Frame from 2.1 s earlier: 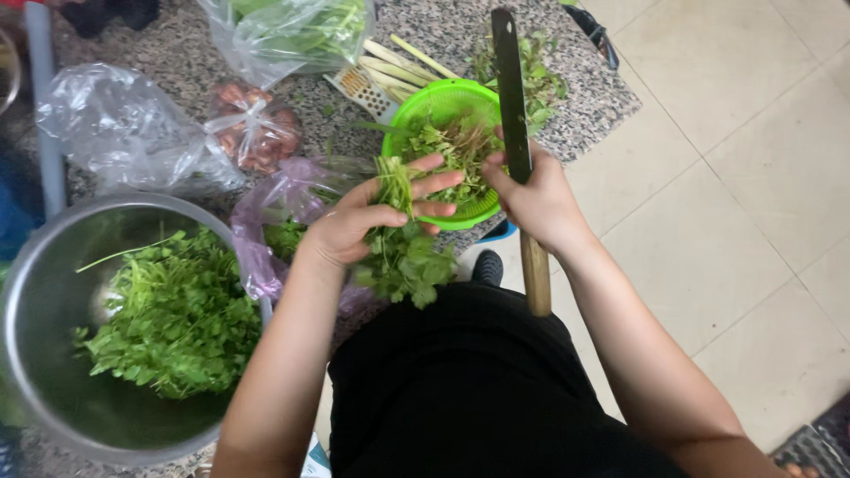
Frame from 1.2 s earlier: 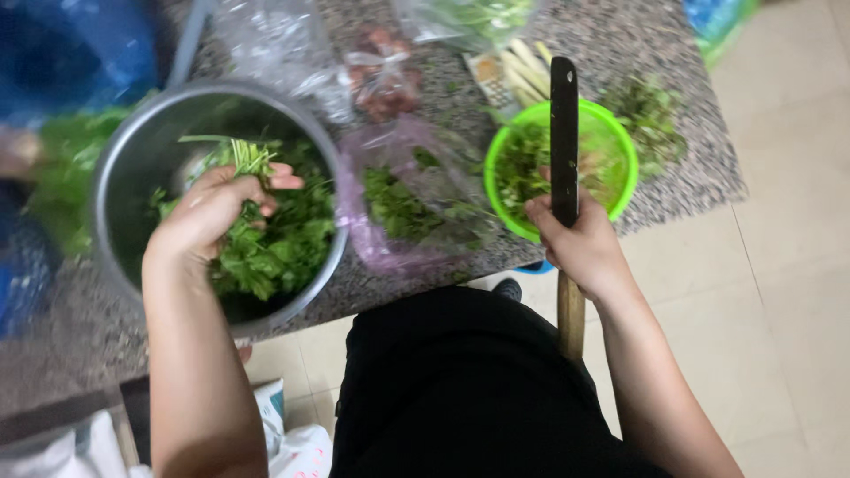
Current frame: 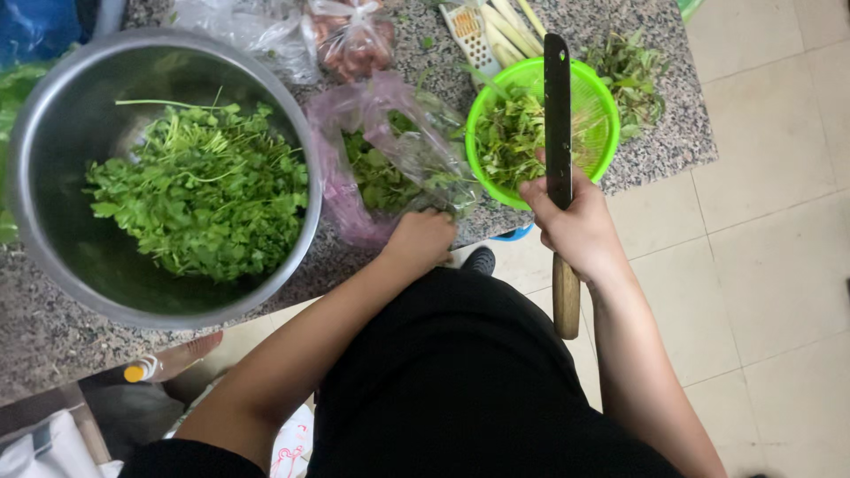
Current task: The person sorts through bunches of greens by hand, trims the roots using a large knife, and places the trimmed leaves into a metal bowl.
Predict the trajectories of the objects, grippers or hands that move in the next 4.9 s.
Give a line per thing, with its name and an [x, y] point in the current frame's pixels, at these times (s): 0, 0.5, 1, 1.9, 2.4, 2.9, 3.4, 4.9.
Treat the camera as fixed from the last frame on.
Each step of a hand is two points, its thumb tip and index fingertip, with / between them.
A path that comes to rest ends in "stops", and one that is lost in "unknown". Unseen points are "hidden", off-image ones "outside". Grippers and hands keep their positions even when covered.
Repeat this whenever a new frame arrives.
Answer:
large knife with wooden handle: [560, 183] [582, 201] [575, 197] [575, 200] [629, 213] [639, 183] [680, 193] [606, 115]
green plastic colander: [542, 133] [542, 133] [542, 133] [542, 133] [542, 133] [540, 142] outside outside
purple plastic bag of herbs: [389, 159] [389, 159] [389, 159] [389, 159] [389, 159] [389, 159] [389, 159] [342, 175]
left hand: [445, 261]/[442, 238] [450, 198]/[450, 188] [432, 185]/[441, 176] [462, 142]/[470, 130] [533, 156]/[536, 131] [475, 127]/[467, 116] outside [337, 225]/[335, 190]
right hand: [524, 190]/[534, 158] [546, 203]/[557, 172] [538, 201]/[551, 167] [554, 192]/[543, 193] [607, 195]/[604, 203] [600, 176]/[596, 184] [670, 184]/[658, 184] [414, 140]/[392, 94]

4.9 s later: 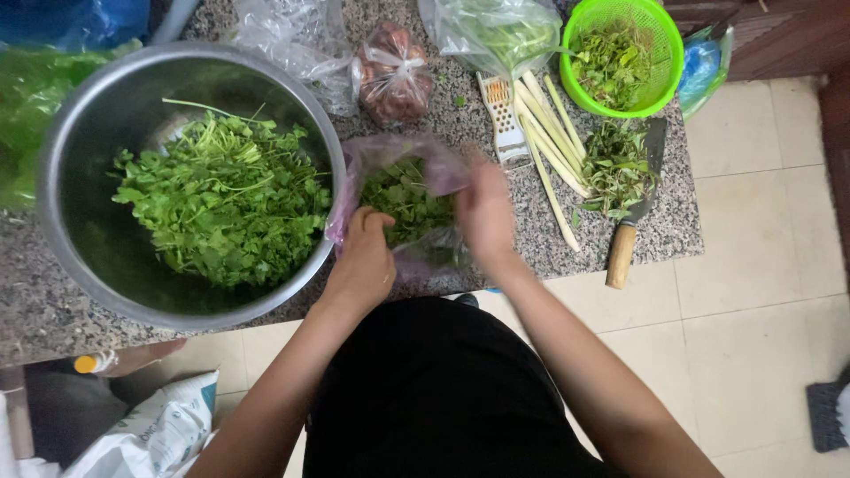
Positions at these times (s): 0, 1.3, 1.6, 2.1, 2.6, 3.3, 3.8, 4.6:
large knife with wooden handle: [637, 202] [637, 202] [668, 209] [651, 293] [584, 246] [222, 202] [195, 194] [155, 200]
purple plastic bag of herbs: [405, 203] [458, 217] [456, 219] [434, 210] [435, 189] stops
leafy herb sprig: hidden hidden hidden hidden [437, 186] [266, 194] [247, 197] [210, 206]
left hand: [380, 250]/[386, 216] [502, 252]/[505, 249] [511, 248]/[516, 242] [492, 252]/[501, 248] [402, 183]/[403, 170] [217, 191]/[217, 176] [207, 204]/[178, 181] [184, 211]/[175, 193]
right hand: [474, 187]/[466, 141] [571, 243]/[561, 233] [625, 242]/[658, 225] [637, 265]/[675, 250] [551, 275]/[546, 262] [305, 196]/[296, 248] [255, 198]/[272, 219] [247, 204]/[236, 209]

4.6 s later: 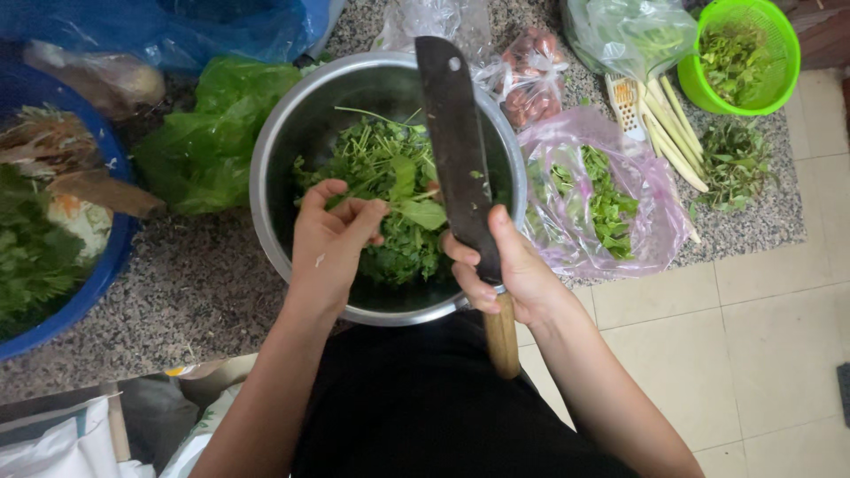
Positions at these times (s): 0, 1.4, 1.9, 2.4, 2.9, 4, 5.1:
large knife with wooden handle: [469, 206] [505, 208] [503, 209] [607, 194] [622, 225] [635, 222] [636, 214]
leafy herb sprig: [417, 202] [447, 203] [433, 208] [417, 207] hidden hidden hidden
left hand: [377, 205]/[352, 184] [390, 226]/[385, 186] [421, 233]/[427, 230] [415, 223]/[405, 207] [437, 168]/[434, 159] [387, 167]/[403, 171] [402, 157]/[396, 154]
right hand: [509, 208]/[443, 206] [547, 195]/[469, 190] [551, 198]/[471, 197] [656, 193]/[573, 173] [665, 222]/[580, 201] [671, 212]/[593, 198] [677, 202]/[593, 188]

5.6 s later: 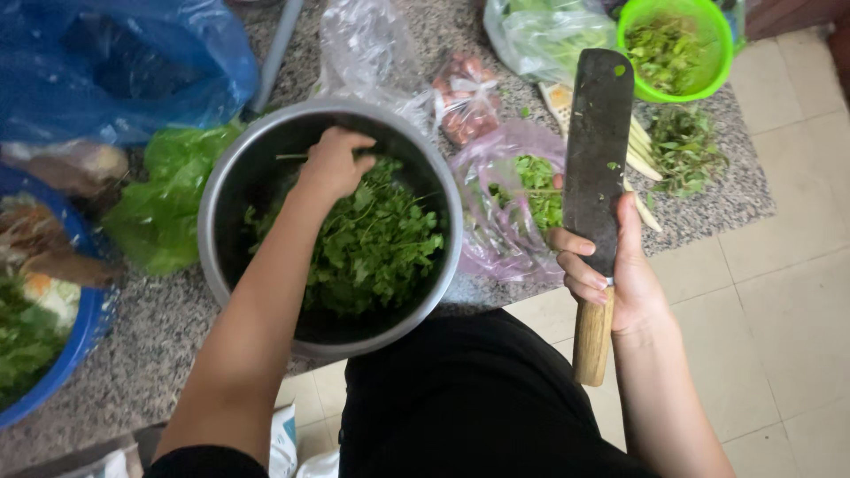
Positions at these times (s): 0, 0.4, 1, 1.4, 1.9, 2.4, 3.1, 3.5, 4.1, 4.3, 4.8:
large knife with wooden handle: [594, 212] [758, 186] outside [784, 234] [681, 257] [709, 277] [711, 277] [763, 199] [437, 195] stops
purple plastic bag of herbs: [518, 202] [518, 202] [518, 202] [545, 223] [521, 223] [499, 227] stops
large bundle of trimmed cilantro: [365, 236] [365, 236] [365, 236] [365, 236] [365, 236] [365, 236] [365, 236] [365, 236] [365, 236] [365, 236] [273, 228]
left hand: [371, 159]/[367, 142] [399, 205]/[393, 177] [586, 255]/[598, 241] [508, 277]/[516, 265] [543, 267]/[551, 260] [544, 272]/[547, 270] [578, 255]/[580, 234] [503, 226]/[496, 186] [317, 306]/[238, 271] [260, 290]/[194, 259] [244, 235]/[191, 207]
right hand: [635, 191]/[560, 189] [730, 203]/[654, 184] [770, 208]/[711, 202] [699, 206]/[675, 228] [659, 240]/[639, 277] [666, 254]/[645, 282] [677, 262]/[658, 293] [665, 216]/[694, 196] [659, 208]/[652, 187] [645, 180]/[644, 155] [271, 227]/[337, 208]

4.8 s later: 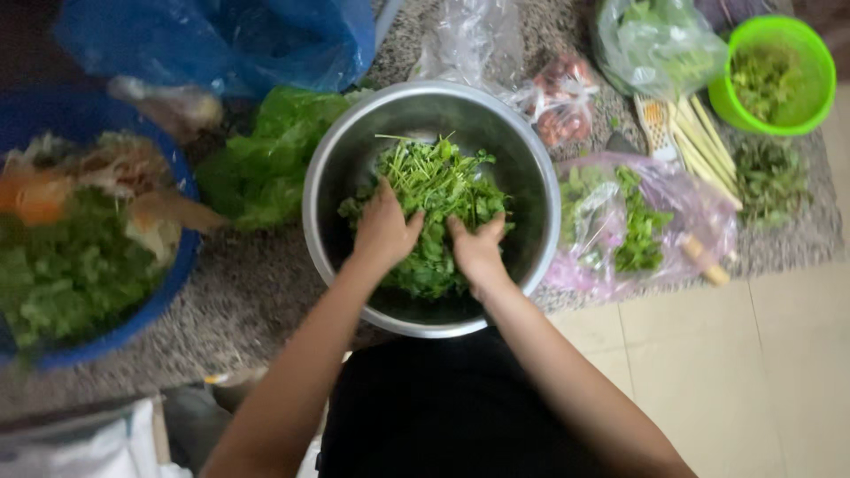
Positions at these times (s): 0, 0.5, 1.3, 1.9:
large bundle of trimmed cilantro: [428, 212] [449, 219] [439, 242] [380, 221]
left hand: [422, 213]/[379, 176] [468, 234]/[450, 214] [449, 235]/[432, 222] [420, 245]/[411, 204]
right hand: [453, 213]/[503, 211] [424, 282]/[427, 235] [477, 255]/[494, 240] [390, 265]/[413, 225]

